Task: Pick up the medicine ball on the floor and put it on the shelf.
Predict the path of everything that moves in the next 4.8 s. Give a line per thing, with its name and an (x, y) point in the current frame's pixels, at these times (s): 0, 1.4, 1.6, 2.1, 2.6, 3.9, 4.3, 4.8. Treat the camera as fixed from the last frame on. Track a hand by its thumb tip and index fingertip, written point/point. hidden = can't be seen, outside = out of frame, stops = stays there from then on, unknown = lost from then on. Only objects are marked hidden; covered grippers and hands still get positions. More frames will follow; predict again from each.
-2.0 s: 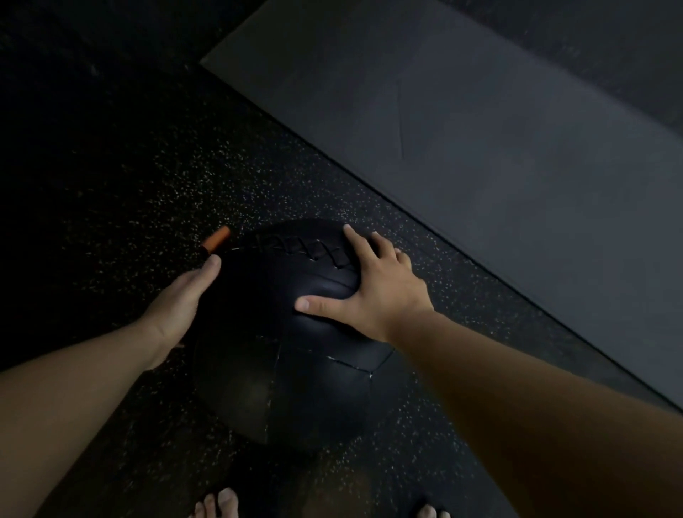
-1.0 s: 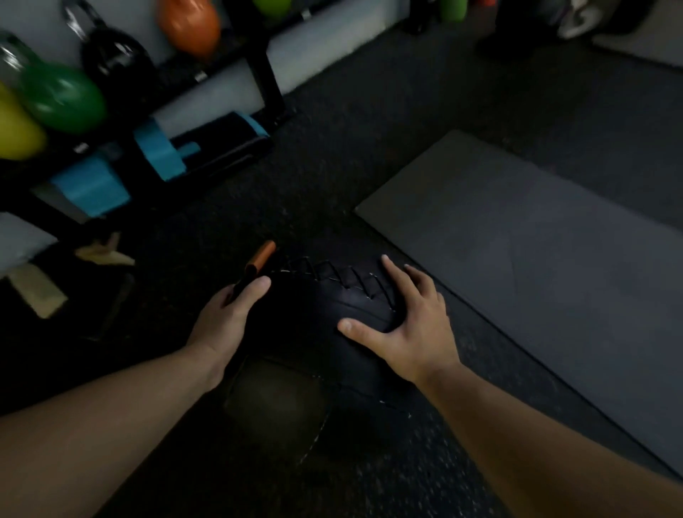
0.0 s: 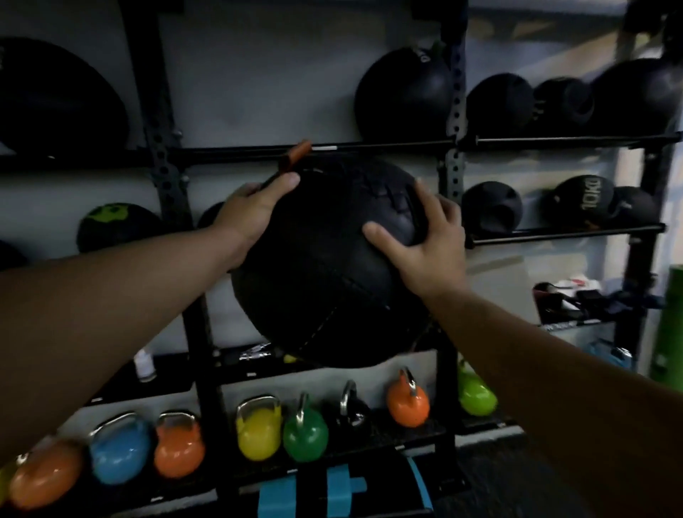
black medicine ball with orange tab: (336, 260) (310, 224) (308, 225) (309, 219) (304, 208) stops
left hand: (298, 174)/(289, 191) (304, 186)/(291, 172) (306, 186)/(290, 173) (320, 194)/(317, 192) (424, 201)/(412, 203) outside outside outside
right hand: (372, 228)/(414, 179) (328, 183)/(335, 179) (327, 182)/(337, 179) (346, 196)/(360, 193) (448, 206)/(463, 206) outside outside outside

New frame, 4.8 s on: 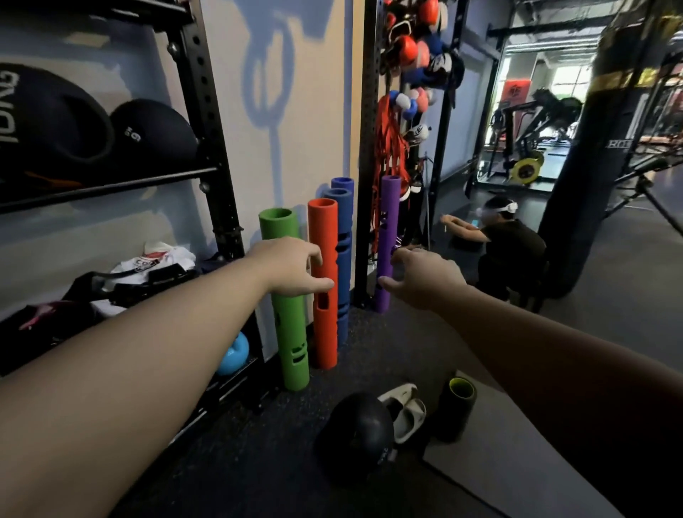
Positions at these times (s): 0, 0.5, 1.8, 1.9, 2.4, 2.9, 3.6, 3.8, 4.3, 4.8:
black 2 kg medicine ball: (359, 433) (359, 433) (359, 433) (359, 433) (360, 431) (334, 381) (200, 222) (115, 185) outside hidden
left hand: (338, 284)/(321, 268) (369, 244)/(356, 239) (355, 411)/(338, 411) (355, 412)/(337, 409) (343, 398)/(336, 413) (316, 358)/(305, 365) (167, 192)/(119, 201) (55, 126)/outside outside unknown
right hand: (376, 278)/(391, 265) (377, 237)/(387, 234) (354, 407)/(362, 394) (354, 407)/(361, 391) (362, 393)/(373, 397) (339, 352)/(346, 349) (219, 180)/(208, 174) (142, 127)/(130, 123) outside unknown

